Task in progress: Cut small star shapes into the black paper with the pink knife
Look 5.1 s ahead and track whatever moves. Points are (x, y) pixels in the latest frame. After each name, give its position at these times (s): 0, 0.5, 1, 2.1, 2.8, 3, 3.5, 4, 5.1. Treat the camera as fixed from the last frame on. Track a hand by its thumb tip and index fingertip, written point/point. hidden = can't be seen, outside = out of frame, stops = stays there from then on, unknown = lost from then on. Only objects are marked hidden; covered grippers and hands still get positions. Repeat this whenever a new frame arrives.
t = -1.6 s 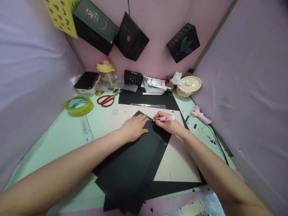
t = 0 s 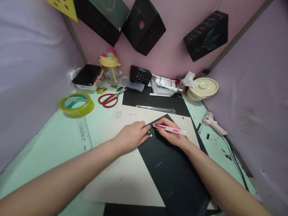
black paper with star cutouts: (173, 162) (173, 161) (172, 161) (171, 164) (171, 164) (171, 164) (171, 162) (171, 163) (168, 167)
pink craft knife: (169, 129) (170, 130) (168, 131) (166, 138) (167, 135) (168, 129) (168, 128) (169, 128) (181, 129)
left hand: (149, 135)/(149, 128) (149, 135)/(149, 128) (149, 135)/(149, 128) (147, 135)/(148, 129) (148, 135)/(148, 129) (148, 135)/(148, 129) (148, 135)/(149, 129) (148, 135)/(148, 130) (150, 125)/(156, 123)
right hand: (157, 127)/(156, 127) (157, 127)/(156, 127) (157, 129)/(155, 128) (155, 131)/(155, 132) (156, 130)/(155, 130) (156, 128)/(156, 128) (157, 127)/(156, 128) (156, 126)/(156, 126) (167, 126)/(167, 126)

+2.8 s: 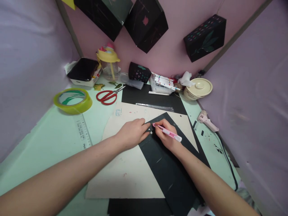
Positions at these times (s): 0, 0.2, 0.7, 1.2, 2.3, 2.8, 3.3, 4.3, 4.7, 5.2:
black paper with star cutouts: (171, 158) (171, 158) (171, 157) (171, 158) (167, 162) (142, 158) (141, 155) (142, 150) stops
pink craft knife: (167, 132) (169, 126) (169, 125) (169, 125) (180, 126) (185, 127) (179, 125) (174, 131) stops
left hand: (149, 132)/(149, 126) (149, 132)/(149, 127) (149, 132)/(149, 126) (149, 132)/(148, 127) (151, 122)/(155, 120) (155, 121)/(160, 118) stops
right hand: (156, 127)/(156, 127) (157, 125)/(156, 126) (157, 124)/(157, 125) (157, 123)/(156, 124) (168, 123)/(167, 123) (171, 123)/(170, 123) (168, 121)/(167, 120) (165, 124)/(163, 123) stops

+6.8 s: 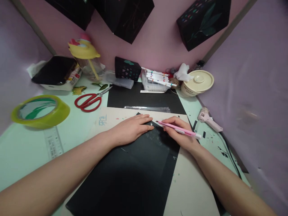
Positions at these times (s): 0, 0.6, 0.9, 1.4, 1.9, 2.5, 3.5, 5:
black paper with star cutouts: (132, 168) (133, 166) (133, 167) (133, 166) (133, 166) (133, 166) (132, 166) (168, 172)
pink craft knife: (179, 129) (177, 133) (177, 133) (175, 141) (176, 141) (173, 143) (173, 144) (169, 124)
left hand: (146, 130)/(154, 128) (146, 130)/(154, 128) (146, 130)/(154, 128) (146, 130)/(154, 128) (147, 130)/(154, 128) (147, 130)/(154, 129) (147, 130)/(154, 129) (142, 132)/(139, 132)
right hand: (167, 128)/(164, 125) (165, 129)/(162, 129) (165, 130)/(162, 130) (164, 133)/(160, 134) (164, 133)/(160, 136) (162, 136)/(158, 137) (162, 136)/(159, 138) (156, 125)/(155, 124)

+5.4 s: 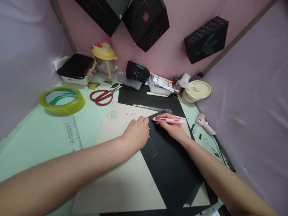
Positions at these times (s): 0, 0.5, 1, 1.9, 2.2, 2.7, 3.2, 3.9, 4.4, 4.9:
pink craft knife: (169, 120) (168, 120) (167, 120) (161, 134) (162, 134) (163, 133) (164, 134) (164, 130) stops
left hand: (149, 135)/(144, 130) (146, 136)/(144, 126) (146, 136)/(144, 127) (146, 136)/(147, 123) stops
right hand: (159, 120)/(157, 118) (158, 121)/(156, 118) (157, 122)/(155, 118) (154, 127)/(152, 128) (154, 126)/(154, 129) (154, 126)/(154, 128) (154, 127)/(154, 128) (155, 126)/(154, 124) stops

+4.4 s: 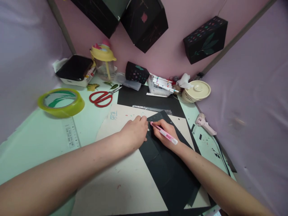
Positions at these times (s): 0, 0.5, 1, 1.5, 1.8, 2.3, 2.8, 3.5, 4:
black paper with star cutouts: (169, 158) (169, 158) (169, 158) (170, 158) (173, 160) (171, 137) (167, 132) (156, 134) (151, 129)
pink craft knife: (164, 133) (164, 132) (164, 132) (166, 126) (165, 127) (164, 142) (175, 146) (171, 151) (180, 148)
left hand: (146, 139)/(146, 124) (146, 138)/(146, 124) (146, 139)/(146, 125) (146, 141)/(145, 125) (145, 147)/(144, 131) (155, 191)/(158, 167) (159, 189)/(168, 162) outside/(175, 195) outside/(170, 178)
right hand: (154, 128)/(153, 127) (154, 128)/(153, 126) (154, 128)/(153, 127) (155, 125)/(154, 125) (155, 126)/(154, 126) (152, 143)/(149, 141) (162, 143)/(159, 138) (161, 157)/(155, 141) (165, 142)/(157, 134)

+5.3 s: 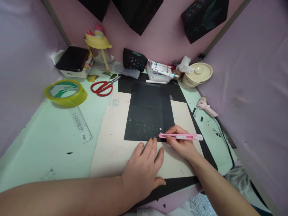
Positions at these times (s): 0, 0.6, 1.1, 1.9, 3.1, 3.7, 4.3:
pink craft knife: (180, 137) (180, 137) (180, 137) (180, 148) (181, 142) (183, 139) (182, 138)
right hand: (167, 136)/(168, 137) (167, 136)/(167, 137) (167, 136)/(167, 138) (166, 142)/(168, 144) (167, 138)/(168, 141) (169, 137)/(170, 139) (169, 135)/(169, 137)

